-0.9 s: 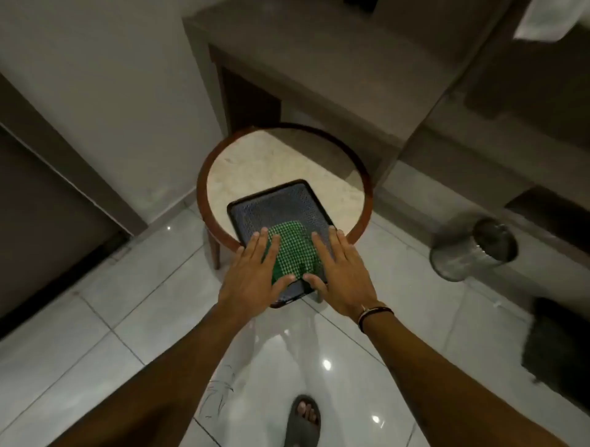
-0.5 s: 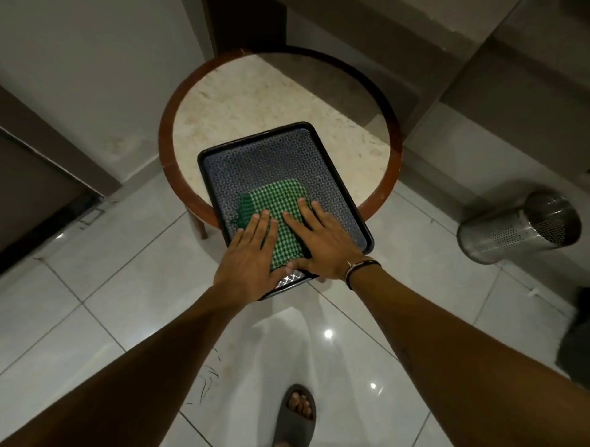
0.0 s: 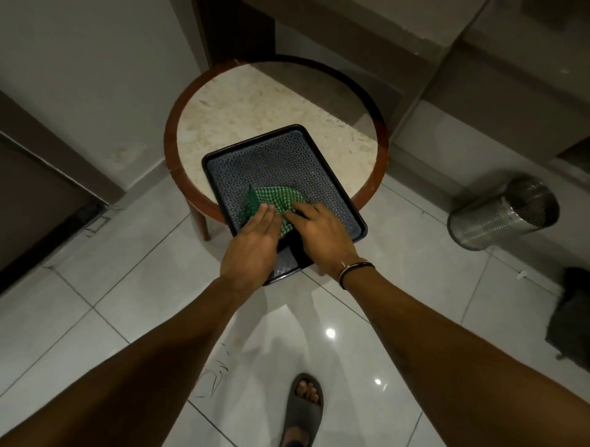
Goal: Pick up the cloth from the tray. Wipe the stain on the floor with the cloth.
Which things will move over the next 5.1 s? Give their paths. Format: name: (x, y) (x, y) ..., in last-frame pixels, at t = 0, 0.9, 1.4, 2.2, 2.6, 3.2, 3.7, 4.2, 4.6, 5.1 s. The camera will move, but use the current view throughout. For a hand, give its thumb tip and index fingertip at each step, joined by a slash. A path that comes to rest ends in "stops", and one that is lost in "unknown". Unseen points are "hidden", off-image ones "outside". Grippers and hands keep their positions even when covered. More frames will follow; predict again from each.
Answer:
green checkered cloth: (275, 208) outside (200, 415) (210, 394) (220, 364) (207, 399) (196, 386) (190, 389) (190, 354) (225, 355)
left hand: (264, 236)/(276, 202) outside outside/(181, 417) (169, 413)/(158, 392) (170, 412)/(159, 391) (170, 415)/(160, 392) (165, 416)/(157, 391) (162, 419)/(150, 395) (159, 423)/(141, 397) (158, 424)/(141, 397)
right hand: (310, 225)/(288, 204) outside (194, 444)/(203, 414) (192, 400)/(204, 371) (203, 366)/(220, 344) (190, 406)/(205, 377) (183, 392)/(192, 363) (172, 402)/(177, 373) (171, 359)/(184, 337) (208, 357)/(224, 337)

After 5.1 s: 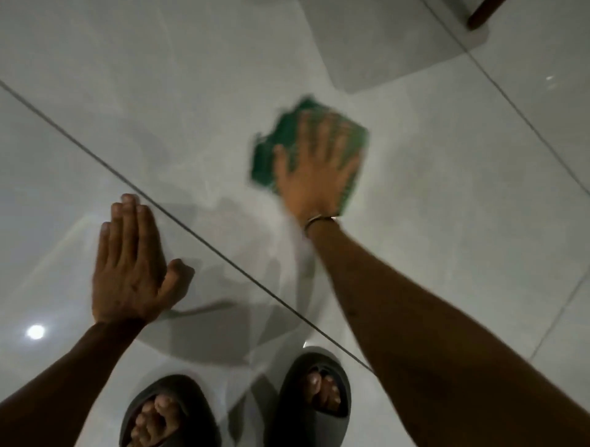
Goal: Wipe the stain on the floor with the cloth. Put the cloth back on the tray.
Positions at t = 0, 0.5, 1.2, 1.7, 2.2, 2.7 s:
green checkered cloth: (310, 155) (399, 204) (375, 270) (327, 199) (315, 203) (325, 267)
left hand: (180, 257)/(138, 206) (289, 234)/(275, 185) (299, 233)/(286, 191) (280, 223)/(269, 184) (287, 206)/(272, 193) (297, 287)/(300, 280)
right hand: (279, 149)/(308, 120) (378, 188)/(411, 168) (348, 272)/(374, 237) (295, 204)/(314, 167) (282, 212)/(291, 175) (362, 289)/(362, 277)

